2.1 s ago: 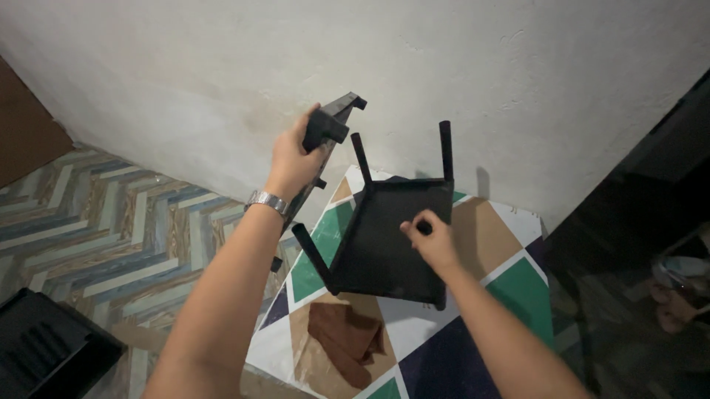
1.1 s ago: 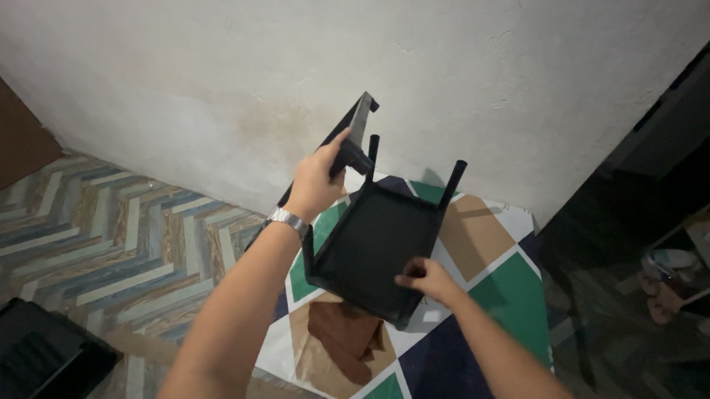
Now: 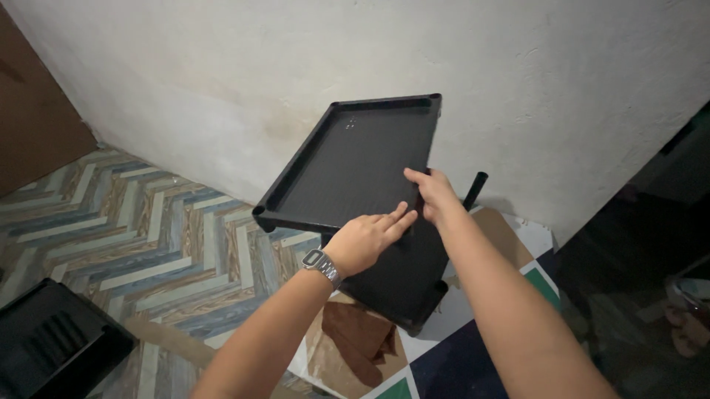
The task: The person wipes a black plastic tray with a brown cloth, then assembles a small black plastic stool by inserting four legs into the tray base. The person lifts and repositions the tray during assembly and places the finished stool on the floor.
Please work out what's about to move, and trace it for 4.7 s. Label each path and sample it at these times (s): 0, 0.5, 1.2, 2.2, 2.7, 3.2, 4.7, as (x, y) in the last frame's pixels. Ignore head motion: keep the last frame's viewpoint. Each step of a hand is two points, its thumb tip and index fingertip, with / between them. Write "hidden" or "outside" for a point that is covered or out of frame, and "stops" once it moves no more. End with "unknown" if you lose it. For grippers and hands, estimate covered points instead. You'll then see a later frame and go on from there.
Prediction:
black ribbed plastic tray: (357, 166) (360, 163) (305, 178) (167, 193) (130, 196) (49, 203) outside
left hand: (382, 238)/(413, 210) (327, 184)/(313, 141) (224, 151)/(220, 160) (49, 217)/(72, 220) (9, 271)/(48, 266) outside outside
right hand: (407, 170)/(406, 166) (416, 182)/(414, 175) (387, 199)/(381, 188) (286, 231)/(283, 223) (245, 230)/(243, 225) (176, 228)/(175, 224) (88, 230)/(86, 233)

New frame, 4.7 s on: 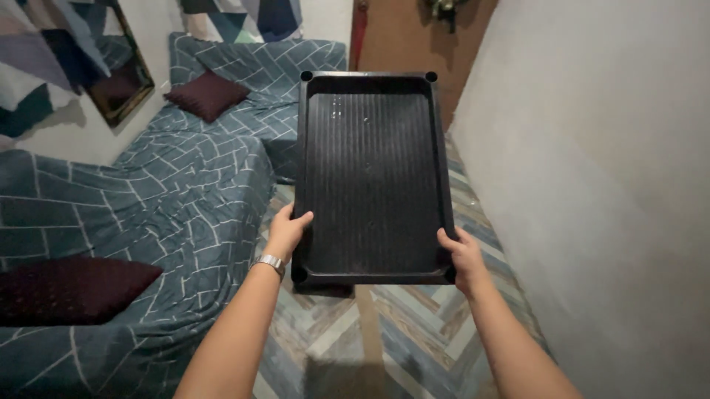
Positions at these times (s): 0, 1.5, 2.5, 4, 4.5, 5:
black ribbed plastic tray: (372, 175) (356, 132) (352, 189) (350, 222) stops
left hand: (310, 213)/(306, 202) (311, 209)/(306, 198) (318, 236)/(312, 223) (317, 250)/(314, 238) stops
right hand: (439, 229)/(434, 226) (411, 215)/(412, 211) (399, 242)/(398, 240) (386, 257)/(386, 256) (388, 254)/(389, 252) (385, 252)/(393, 246)

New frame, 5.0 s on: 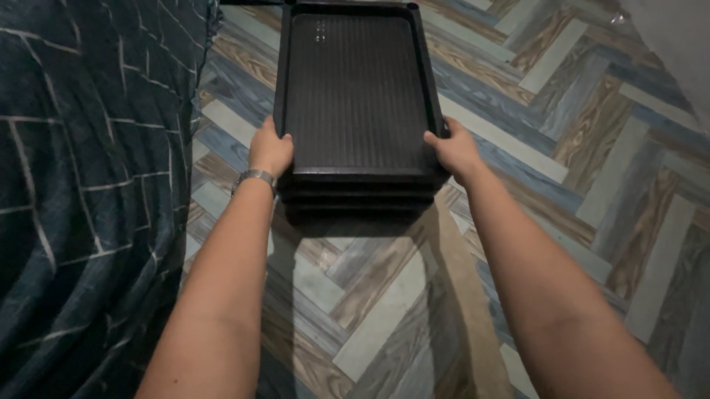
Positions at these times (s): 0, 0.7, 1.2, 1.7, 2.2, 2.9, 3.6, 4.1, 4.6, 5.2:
black ribbed plastic tray: (356, 89) (403, 148) stops
left hand: (286, 135)/(273, 116) (289, 107)/(270, 82) (278, 86)/(257, 55) (269, 17)/outside outside outside outside outside outside outside
right hand: (426, 134)/(438, 118) (430, 111)/(453, 82) (457, 79)/(487, 40) (523, 64)/(574, 7) outside unknown

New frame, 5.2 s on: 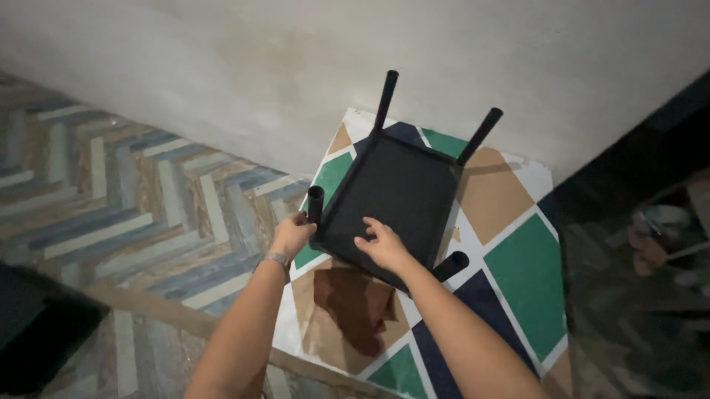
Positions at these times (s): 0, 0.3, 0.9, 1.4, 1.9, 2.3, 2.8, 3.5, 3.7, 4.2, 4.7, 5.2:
black plastic tray base with legs: (390, 205) (392, 205) (399, 197) (398, 196) (400, 185) (380, 193) (356, 169) (338, 163) (335, 157) (333, 158) (337, 160) (341, 158)
black plastic tube leg: (315, 211) (316, 212) (321, 207) (326, 201) (331, 158) (353, 116) (425, 48) (446, 75) (444, 72) (446, 71) (442, 73) (460, 72)
left hand: (313, 227)/(304, 215) (316, 230)/(306, 218) (327, 237)/(313, 220) (329, 234)/(322, 224) (336, 197)/(317, 192) (323, 152)/(305, 137) (341, 70)/(329, 33) (360, 63)/(353, 14) (352, 63)/(350, 13) (355, 64)/(373, 12) (350, 55)/(376, 18) (347, 57)/(376, 18)
right hand: (357, 241)/(366, 218) (362, 256)/(367, 235) (341, 221)/(347, 200) (317, 209)/(321, 199) (326, 156)/(330, 152) (356, 106)/(355, 103) (452, 37)/(442, 37) (565, 66)/(466, 84) (481, 72)/(449, 88) (392, 85)/(401, 74) (392, 85)/(410, 72) (402, 73)/(416, 53)

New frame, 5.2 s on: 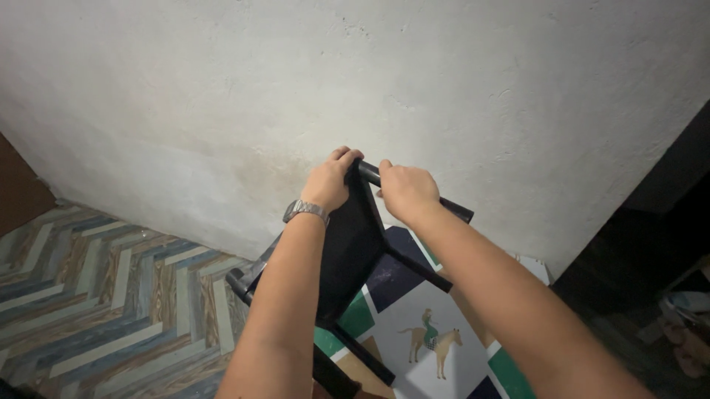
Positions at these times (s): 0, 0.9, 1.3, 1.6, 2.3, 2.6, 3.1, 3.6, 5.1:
right hand: (380, 191)/(390, 178) (372, 192)/(379, 181) (371, 194)/(380, 183) (374, 179)/(377, 167) (374, 173)/(374, 164) (364, 198)/(373, 189) (377, 177)/(377, 169) (360, 196)/(368, 193) (389, 181)/(388, 175)

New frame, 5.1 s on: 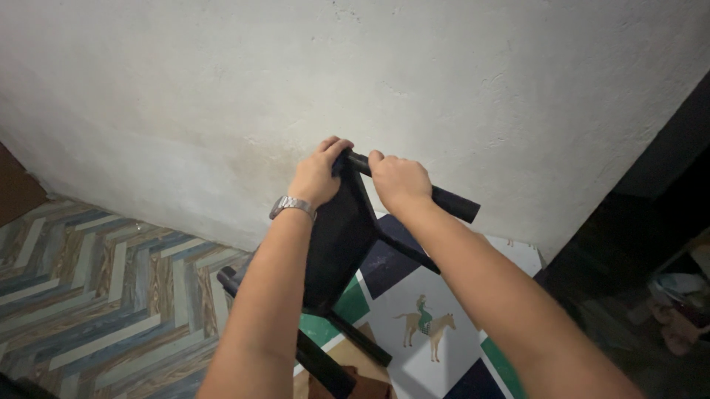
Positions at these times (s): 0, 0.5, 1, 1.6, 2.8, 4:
black plastic tray base with legs: (331, 239) (328, 237) (328, 237) (326, 234) (336, 250) (360, 288)
black plastic tube leg: (415, 187) (418, 190) (409, 218) (418, 289) (415, 309) (417, 299)
left hand: (335, 175)/(352, 146) (329, 174)/(350, 145) (329, 174)/(351, 145) (326, 172)/(350, 144) (308, 191)/(319, 157) (307, 234)/(305, 207)
right hand: (385, 171)/(384, 165) (379, 181)/(391, 171) (389, 205)/(403, 193) (395, 260)/(404, 252) (399, 283)/(408, 282) (410, 280)/(429, 273)

